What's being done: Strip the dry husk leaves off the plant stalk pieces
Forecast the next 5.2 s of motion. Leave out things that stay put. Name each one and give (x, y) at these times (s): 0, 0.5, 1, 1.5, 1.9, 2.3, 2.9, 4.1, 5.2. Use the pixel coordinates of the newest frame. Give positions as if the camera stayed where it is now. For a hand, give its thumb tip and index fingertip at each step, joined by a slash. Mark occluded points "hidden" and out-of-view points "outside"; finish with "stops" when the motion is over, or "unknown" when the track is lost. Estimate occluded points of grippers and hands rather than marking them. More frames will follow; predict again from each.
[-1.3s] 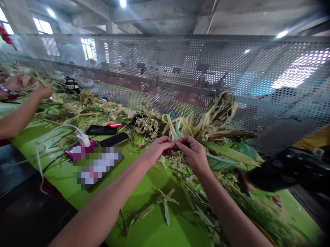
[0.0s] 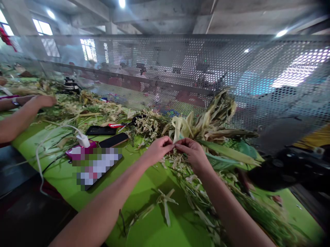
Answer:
pale husk leaf piece: (177, 129) (168, 132) (173, 129) (168, 133) (177, 131) (170, 133) (176, 130) (178, 135) (182, 141)
scissors with red and yellow handles: hidden hidden hidden hidden hidden hidden hidden (236, 225) (222, 196)
left hand: (175, 146)/(173, 148) (169, 146)/(168, 145) (175, 143)/(173, 148) (172, 145)/(171, 145) (175, 144)/(173, 146) (171, 140)/(170, 145) (175, 142)/(173, 143) (174, 143)/(170, 143) (177, 147)/(175, 149)
right hand: (175, 144)/(177, 145) (173, 145)/(173, 145) (175, 143)/(176, 144) (175, 144)/(174, 144) (174, 143)/(177, 144) (177, 140)/(177, 141) (175, 143)/(178, 145) (245, 238)/(238, 224) (209, 201)/(204, 179)

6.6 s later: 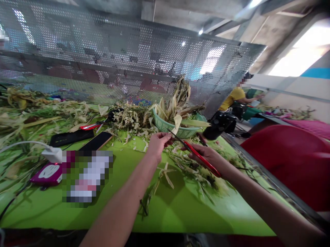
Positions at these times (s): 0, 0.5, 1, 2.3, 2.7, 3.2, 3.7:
pale husk leaf piece: (176, 126) (170, 134) (172, 136) (182, 141) hidden hidden hidden
thin stalk with husk strips: (159, 178) (159, 178) (159, 178) (164, 157) (172, 149) (169, 151) (169, 152)
scissors with red and yellow handles: (196, 152) (197, 159) (210, 163) stops
left hand: (173, 133)/(171, 137) (171, 133)/(169, 135) (175, 135)/(172, 137) (172, 159)/(169, 152) (182, 150)/(177, 142) (178, 149)/(173, 144) (178, 147)/(174, 145)
right hand: (187, 155)/(181, 149) (201, 157)/(195, 148) (174, 138)/(174, 138) (185, 142)/(184, 143) (185, 143)/(183, 145) (181, 146)/(180, 148) (181, 147)/(182, 150)

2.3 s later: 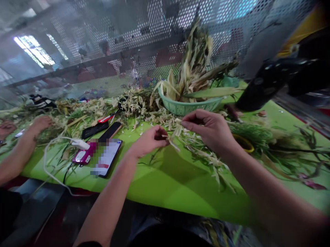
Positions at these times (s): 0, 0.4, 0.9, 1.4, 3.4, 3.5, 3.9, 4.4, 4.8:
thin stalk with husk strips: (166, 141) (172, 132) (170, 134) (171, 135) (168, 135) (168, 134) (169, 139) (170, 142) (166, 139)
left hand: (171, 143)/(169, 135) (178, 132)/(177, 124) (176, 131)/(173, 126) (177, 129)/(175, 127) (170, 125)/(168, 126) (169, 125)/(168, 126) (170, 126)/(168, 126) (171, 128)/(169, 127) (174, 130)/(173, 129)
right hand: (181, 122)/(184, 123) (182, 124)/(182, 126) (180, 128)/(180, 130) (181, 129)/(183, 132) unknown

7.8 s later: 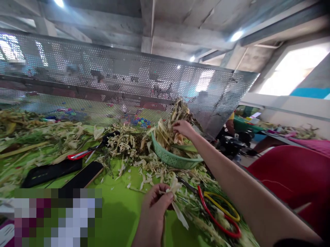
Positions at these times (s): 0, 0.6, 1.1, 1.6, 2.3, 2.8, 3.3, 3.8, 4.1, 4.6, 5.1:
thin stalk with husk strips: (169, 199) (172, 197) (171, 198) (163, 199) (154, 202) (154, 201) (157, 203) (164, 212) (159, 199) (162, 204) (163, 204)
thin husk strand: hidden hidden hidden hidden hidden hidden (194, 182) (188, 172) (199, 172) (176, 180) (173, 192)
left hand: (173, 189)/(171, 194) (176, 191)/(172, 195) (176, 191)/(172, 195) (167, 186)/(165, 187) (161, 185)/(157, 183) (160, 184)/(159, 183) (167, 189)/(164, 185) (176, 198)/(173, 195) (165, 187)/(163, 184) (171, 193)/(168, 190) (173, 194)/(168, 189)
right hand: (173, 127)/(174, 126) (168, 125)/(169, 125) (171, 127)/(176, 126) (173, 126)/(177, 124) (206, 206)/(201, 206) (192, 204)/(191, 205) (199, 186)/(200, 184) (192, 175)/(194, 174) (207, 173)/(208, 172) (187, 184)/(181, 179) (177, 198)/(174, 193)

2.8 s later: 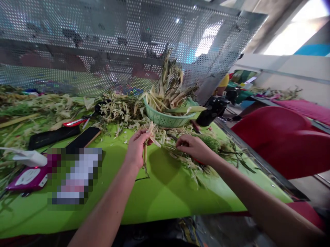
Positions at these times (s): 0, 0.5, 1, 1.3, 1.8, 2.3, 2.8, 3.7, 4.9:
thin stalk with husk strips: (146, 145) (148, 144) (154, 149) (151, 143) (153, 146) (154, 146) (157, 147) (158, 145) (154, 148)
thin husk strand: hidden (180, 128) (174, 120) (185, 120) (164, 129) (162, 138) (167, 137) (170, 135) (166, 138)
left hand: (151, 133)/(151, 133) (156, 134)/(154, 133) (163, 138)/(161, 138) (155, 134)/(154, 133) (160, 138)/(158, 137) (162, 139)/(159, 137) (162, 138)/(159, 137) (162, 138)/(160, 136) (164, 140)/(159, 140)
right hand: (178, 147)/(177, 148) (183, 129)/(184, 130) (178, 120)/(179, 121) (190, 119)/(192, 119) (173, 130)/(169, 128) (165, 140)/(163, 139) (171, 136)/(171, 137) (175, 135)/(173, 136) (172, 138)/(170, 141)

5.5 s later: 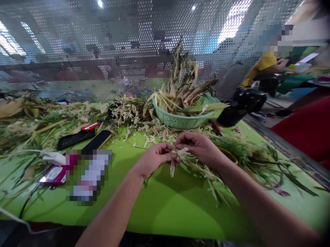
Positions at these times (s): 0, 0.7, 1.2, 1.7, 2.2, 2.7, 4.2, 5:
thin stalk with husk strips: (166, 158) (163, 153) (160, 153) (161, 150) (164, 156) (161, 151) (166, 152) (165, 159)
left hand: (177, 155)/(176, 153) (170, 150)/(170, 152) (170, 146)/(167, 144) (165, 144)/(165, 144) (174, 153)/(173, 151) (166, 143)/(165, 143) (169, 144)/(167, 137) (169, 143)/(170, 143)
right hand: (177, 145)/(178, 147) (174, 150)/(171, 153) (173, 146)/(173, 148) (171, 152)/(168, 155) (175, 143)/(176, 145) (172, 148)/(170, 149) (176, 143)/(176, 139) (173, 145)/(173, 142)

